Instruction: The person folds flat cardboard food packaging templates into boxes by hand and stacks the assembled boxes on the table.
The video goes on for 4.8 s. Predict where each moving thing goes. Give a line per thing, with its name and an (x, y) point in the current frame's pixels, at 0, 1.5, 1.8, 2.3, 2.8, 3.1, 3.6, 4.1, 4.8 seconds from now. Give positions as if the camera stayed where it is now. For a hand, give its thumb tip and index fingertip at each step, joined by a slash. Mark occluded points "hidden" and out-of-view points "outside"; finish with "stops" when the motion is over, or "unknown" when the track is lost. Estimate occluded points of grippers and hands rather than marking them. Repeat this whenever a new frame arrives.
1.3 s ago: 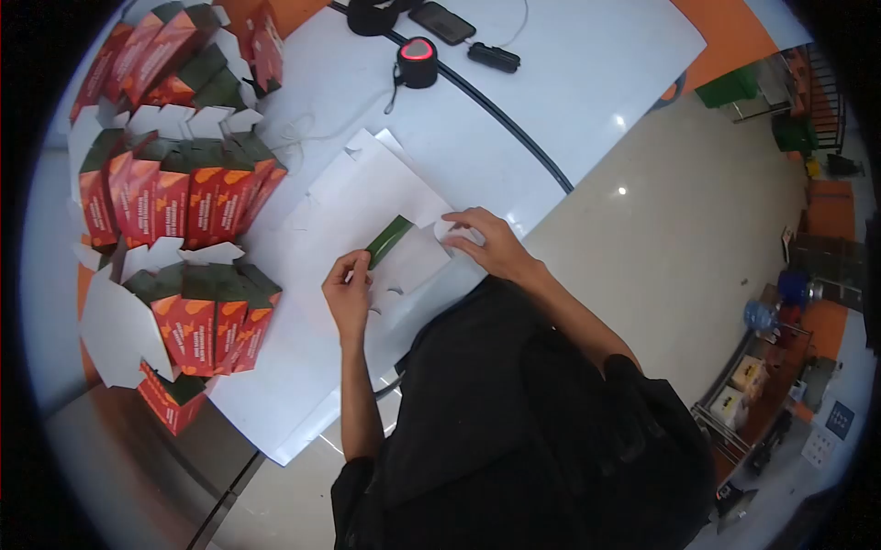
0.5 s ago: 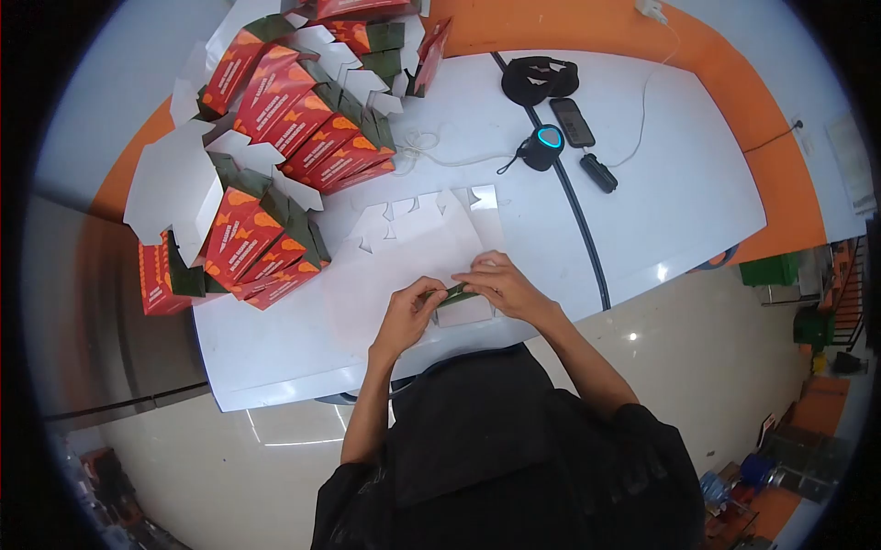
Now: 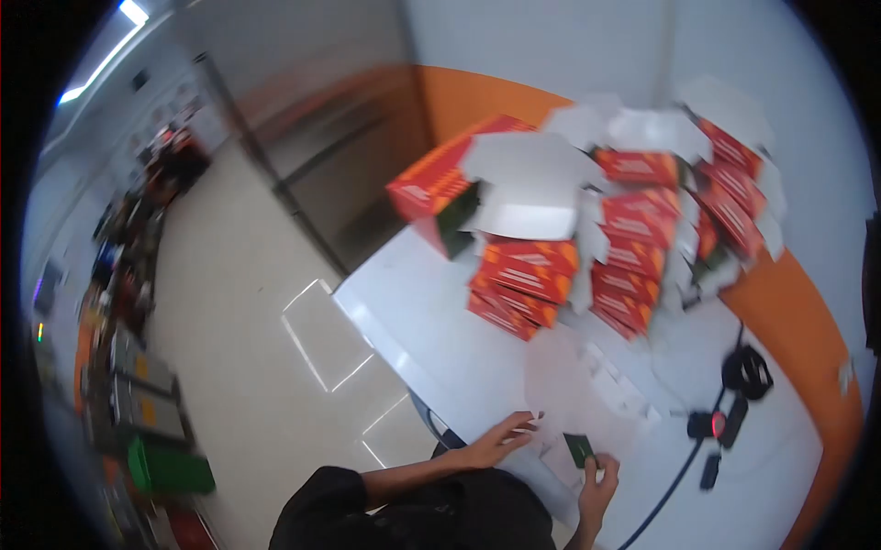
red and green cardboard food box: (578, 412) (611, 440) (589, 412) (595, 425) (603, 437) (606, 427) (596, 414) (605, 418) (606, 407)
left hand: (529, 437)/(540, 426) (586, 451)/(600, 415) (567, 448)/(580, 419) (567, 443)/(578, 405) (570, 462)/(583, 456) (586, 457)/(591, 452) (573, 424)/(572, 422) (571, 448)/(573, 444) (586, 437)/(589, 428)
right hand: (590, 461)/(594, 460) (647, 454)/(658, 432) (535, 469)/(573, 424) (568, 472)/(570, 458) (579, 472)/(577, 464) (582, 463)/(583, 453) (624, 479)/(644, 468) (611, 449)/(623, 439) (572, 450)/(605, 418)

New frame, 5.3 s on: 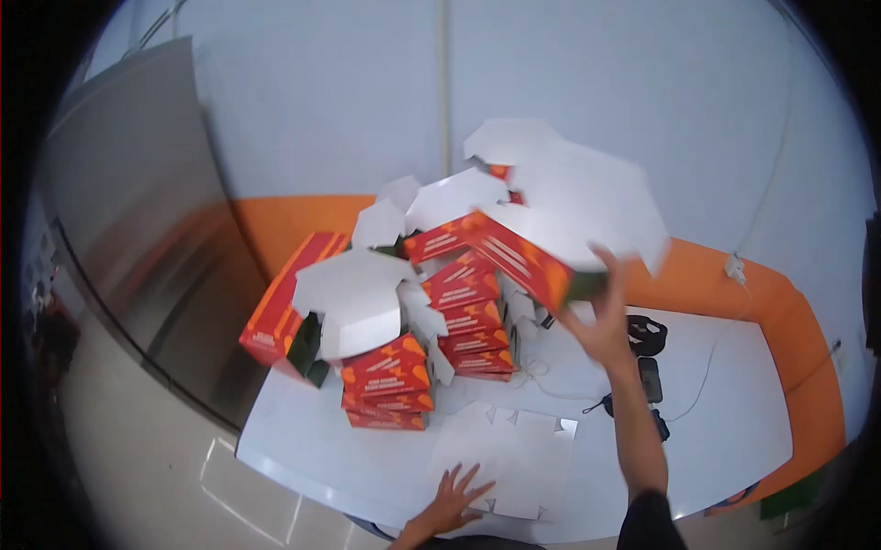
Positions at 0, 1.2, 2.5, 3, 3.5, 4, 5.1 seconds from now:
red and green cardboard food box: (557, 241) (433, 198) stops
red and green cardboard food box: (507, 461) (516, 448) (518, 455) (547, 449) (563, 442) (540, 445) (609, 428)
left hand: (482, 514)/(492, 481) (485, 495)/(492, 491) (529, 509)/(534, 496) (559, 476)/(561, 460) (572, 473)/(579, 459) (543, 470)/(542, 461) (602, 480)/(623, 459)
right hand: (553, 310)/(587, 248) (514, 513)/(516, 503) (559, 479)/(555, 475) (568, 475)/(564, 466) (581, 471)/(584, 452) (606, 468)/(621, 432) (595, 475)/(587, 464)

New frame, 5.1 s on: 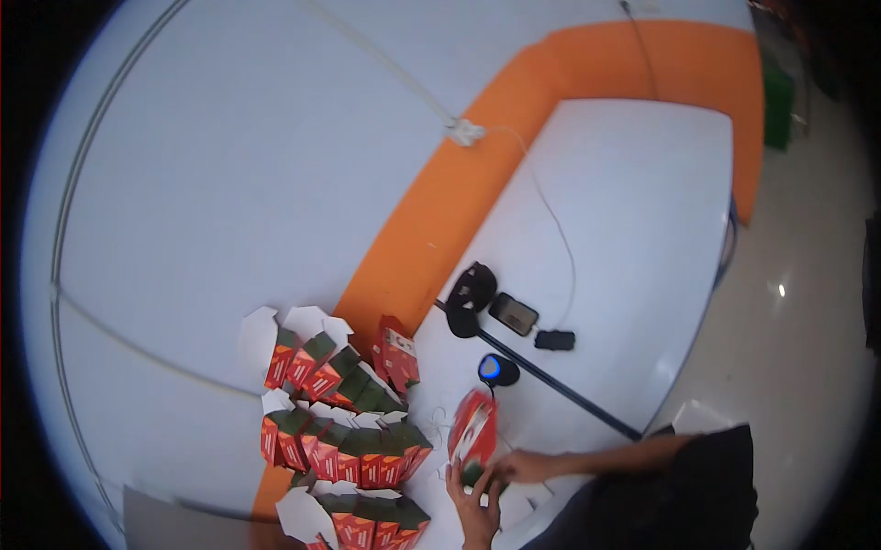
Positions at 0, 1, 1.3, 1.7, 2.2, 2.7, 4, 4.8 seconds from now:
red and green cardboard food box: (475, 437) (520, 446) (507, 438) (508, 435) (501, 434) (506, 449) (469, 385) (432, 366)
red and green cardboard food box: hidden (428, 522) (428, 522) (428, 522) (428, 522) (428, 522) (428, 522) (467, 484)
left hand: (496, 487)/(483, 468) (520, 498)/(496, 489) (491, 507)/(465, 497) (480, 486)/(463, 486) (483, 485)/(475, 480) (480, 508)/(478, 507) (488, 491)/(453, 484) (518, 490)/(514, 485)
right hand: (493, 484)/(483, 480) (544, 475)/(527, 479) (523, 472)/(514, 473) (517, 468)/(513, 465) (499, 475)/(482, 463) (490, 474)/(473, 470) (480, 456)/(458, 410) (531, 492)/(511, 476)

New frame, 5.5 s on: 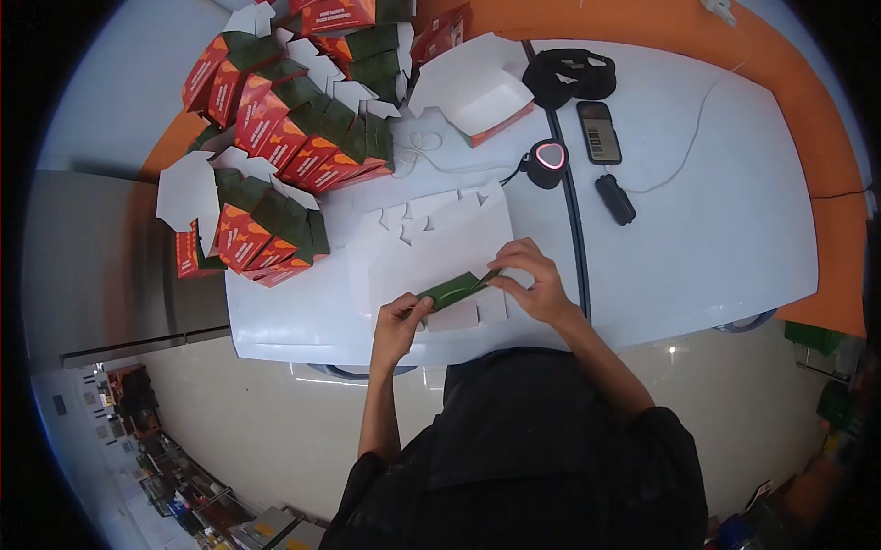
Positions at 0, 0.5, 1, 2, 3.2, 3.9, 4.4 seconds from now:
red and green cardboard food box: (429, 268) (448, 273) (416, 291) (459, 260) (464, 266) (474, 275) (479, 276)
left hand: (428, 301)/(429, 310) (463, 305)/(468, 312) (453, 359)/(455, 344) (475, 351)/(474, 330) (435, 343)/(408, 293) (445, 299)/(436, 293) (462, 316)/(470, 306)
right hand: (493, 281)/(493, 265) (500, 290)/(496, 276) (496, 289)/(492, 282) (478, 312)/(471, 297) (492, 316)/(479, 312) (486, 305)/(480, 302) (484, 307)/(480, 301)

